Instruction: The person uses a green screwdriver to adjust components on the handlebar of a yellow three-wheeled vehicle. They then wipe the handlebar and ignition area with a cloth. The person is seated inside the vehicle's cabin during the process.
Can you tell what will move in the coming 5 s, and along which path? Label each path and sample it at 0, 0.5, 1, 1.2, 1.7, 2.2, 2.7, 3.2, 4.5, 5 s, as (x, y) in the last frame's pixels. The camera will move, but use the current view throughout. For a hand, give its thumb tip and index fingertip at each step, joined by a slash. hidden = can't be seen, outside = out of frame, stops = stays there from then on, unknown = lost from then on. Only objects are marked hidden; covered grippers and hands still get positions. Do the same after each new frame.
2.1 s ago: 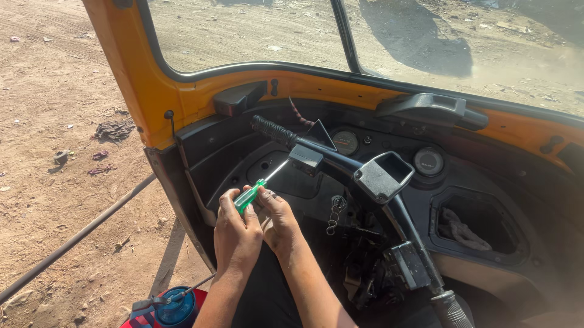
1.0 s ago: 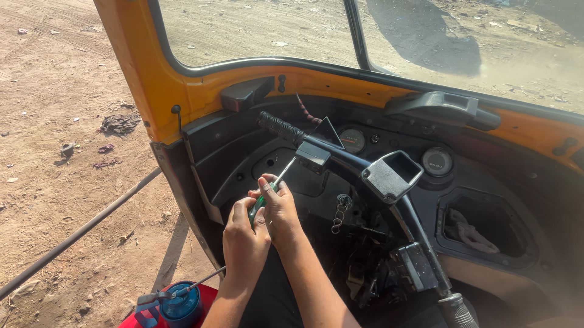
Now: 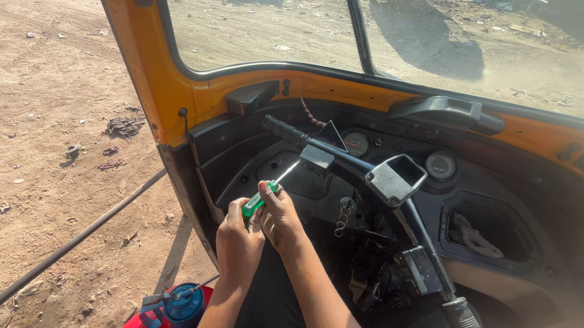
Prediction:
green-handled screwdriver: (271, 187) (271, 187) (271, 187) (268, 184) (268, 185) (269, 187) (269, 187) (268, 186) (270, 185) (313, 192)
left hand: (259, 201)/(249, 200) (254, 204)/(247, 203) (253, 201)/(247, 206) (253, 197)/(247, 202) (253, 198)/(245, 222) (257, 199)/(246, 206) (255, 210)/(244, 214) (251, 202)/(243, 205) (239, 195)/(250, 221) (247, 195)/(250, 202)
right hand: (263, 179)/(261, 183) (266, 184)/(256, 186) (271, 183)/(255, 184) (265, 193)/(258, 186) (265, 188)/(256, 186) (269, 193)/(256, 186) (265, 186)/(255, 185) (261, 188)/(256, 192) (266, 195)/(257, 191) (308, 205)/(301, 198)

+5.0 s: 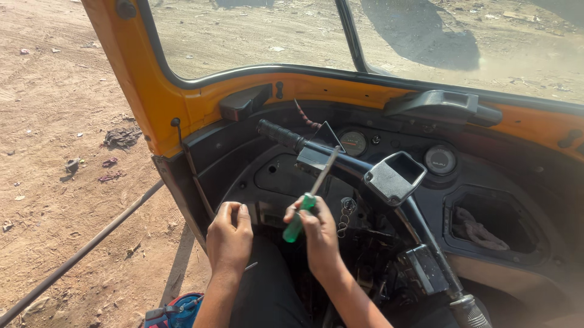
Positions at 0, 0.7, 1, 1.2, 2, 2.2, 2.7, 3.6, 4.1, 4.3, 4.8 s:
green-handled screwdriver: (309, 198) (511, 174) (523, 185) (516, 187) (501, 185) (497, 188) (351, 206) (296, 213) (296, 211) (296, 212) (295, 216)
small metal screw: hidden hidden hidden hidden (365, 157) (397, 164) hidden hidden hidden hidden hidden
left hand: (243, 204)/(247, 211) (294, 164)/(291, 170) (288, 165)/(287, 171) (284, 161)/(286, 172) (359, 164)/(352, 166) (394, 163)/(388, 155) (296, 220)/(306, 215) (302, 207)/(298, 191) (302, 207)/(299, 190) (301, 205)/(299, 189) (302, 198)/(299, 188)
right hand: (304, 211)/(297, 205) (500, 181)/(493, 179) (510, 190)/(503, 189) (506, 190)/(498, 189) (493, 190)/(485, 189) (492, 191)/(483, 192) (353, 222)/(340, 220) (292, 227)/(275, 219) (291, 227)/(274, 219) (290, 226)/(273, 218) (289, 224)/(283, 225)

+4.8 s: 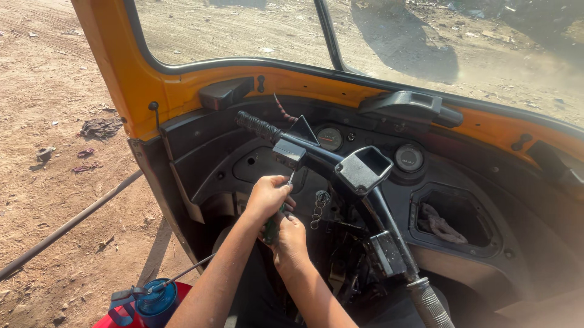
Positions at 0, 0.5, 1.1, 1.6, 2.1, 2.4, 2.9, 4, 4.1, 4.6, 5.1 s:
green-handled screwdriver: (283, 202) (280, 198) (281, 200) (270, 196) (267, 195) (267, 197) (273, 200) (281, 193) (277, 193) (276, 189) (272, 183)
left hand: (291, 185)/(288, 176) (270, 224)/(269, 207) (281, 207)/(267, 213) (266, 190)/(267, 210) (263, 201)/(260, 203) (251, 195)/(256, 207) (256, 202)/(268, 208) (271, 216)/(263, 204) (266, 210)/(260, 207) (266, 206)/(258, 197) (260, 194)/(254, 203)
right hand: (276, 209)/(271, 211) (275, 200)/(269, 202) (346, 178)/(351, 166) (367, 161)/(377, 152) (367, 163)/(372, 164) (369, 164)/(375, 161) (270, 204)/(257, 210) (272, 190)/(257, 199) (271, 194)/(257, 197) (273, 187)/(257, 197) (269, 187)/(258, 191)

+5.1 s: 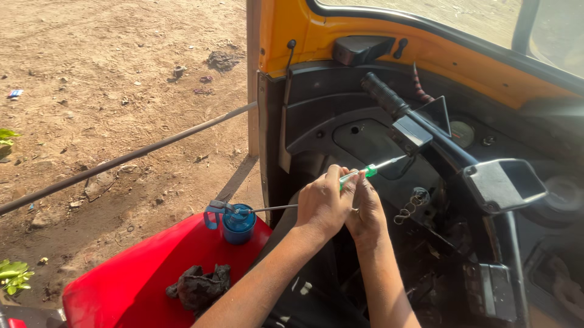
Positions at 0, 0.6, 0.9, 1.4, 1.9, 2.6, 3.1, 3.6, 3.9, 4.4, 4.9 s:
green-handled screwdriver: (370, 170) (370, 171) (372, 171) (372, 170) (372, 168) (377, 173) (372, 172) (368, 184) (370, 192) (370, 197) (381, 214)
left hand: (356, 178)/(343, 184) (353, 175)/(340, 191) (354, 169)/(343, 178) (355, 170)/(343, 181) (354, 176)/(351, 163) (361, 174)/(345, 186) (355, 176)/(339, 197) (364, 193)/(351, 191) (364, 203)/(353, 205) (358, 213)/(341, 216) (346, 167)/(341, 174)
right hand: (365, 174)/(350, 173) (360, 177)/(350, 165) (367, 171)/(348, 168) (367, 168)/(354, 162) (371, 164)/(348, 167) (371, 174)/(370, 163) (367, 176)/(357, 165) (376, 184)/(353, 180) (368, 194)/(354, 194) (368, 208)/(348, 193) (377, 233)/(372, 238)

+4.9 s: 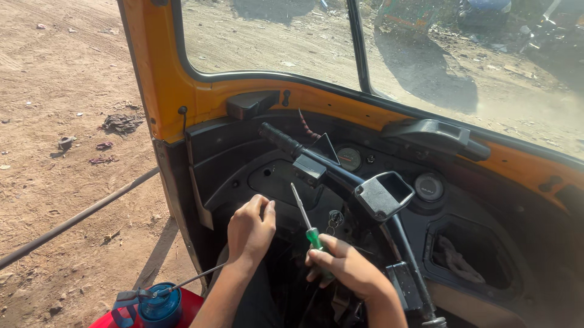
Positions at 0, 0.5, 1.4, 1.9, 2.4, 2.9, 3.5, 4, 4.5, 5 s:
green-handled screwdriver: (312, 233) (425, 166) (422, 170) (420, 165) (406, 165) (357, 152) (362, 151) (422, 143) (456, 166) (467, 168)
left hand: (272, 201)/(269, 208) (306, 192)/(311, 194) (311, 185)/(305, 186) (310, 185)/(308, 187) (313, 186)/(306, 185) (306, 183)/(306, 185) (307, 181)/(307, 188) (311, 189)/(313, 196) (395, 177)/(392, 177) (295, 139)/(295, 141)
right hand: (313, 251)/(311, 257) (418, 172)/(403, 176) (420, 176)/(404, 177) (419, 172)/(403, 175) (405, 172)/(391, 173) (357, 165)/(362, 149) (362, 164)/(367, 150) (409, 154)/(408, 147) (448, 175)/(452, 172) (458, 182)/(466, 175)

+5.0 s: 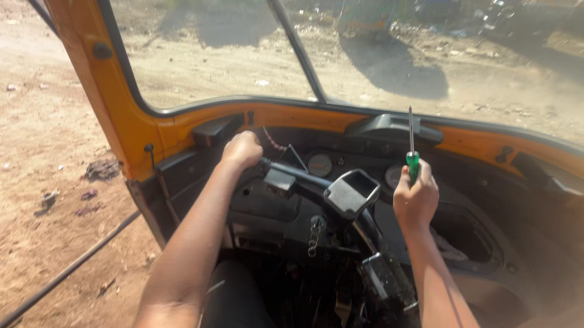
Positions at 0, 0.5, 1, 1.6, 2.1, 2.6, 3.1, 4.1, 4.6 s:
green-handled screwdriver: (412, 156) (426, 237) (451, 217) (442, 217) (443, 218) (445, 219) hidden hidden hidden
black switch housing: (278, 184) (278, 184) (278, 184) (272, 237) (284, 253) (290, 252) (287, 247) stops
left hand: (254, 150)/(256, 151) (252, 170)/(253, 163) (248, 218)/(234, 219) (267, 230)/(277, 237) (291, 261)/(286, 253) (295, 262)/(288, 249) (291, 258)/(288, 247) (288, 255)/(284, 245) (288, 255)/(281, 244)
right hand: (406, 170)/(413, 162) (417, 251)/(432, 244) (441, 228)/(454, 225) (434, 232)/(448, 225) (435, 232)/(448, 229) (437, 231)/(449, 229) outside outside (355, 298)/(363, 290)

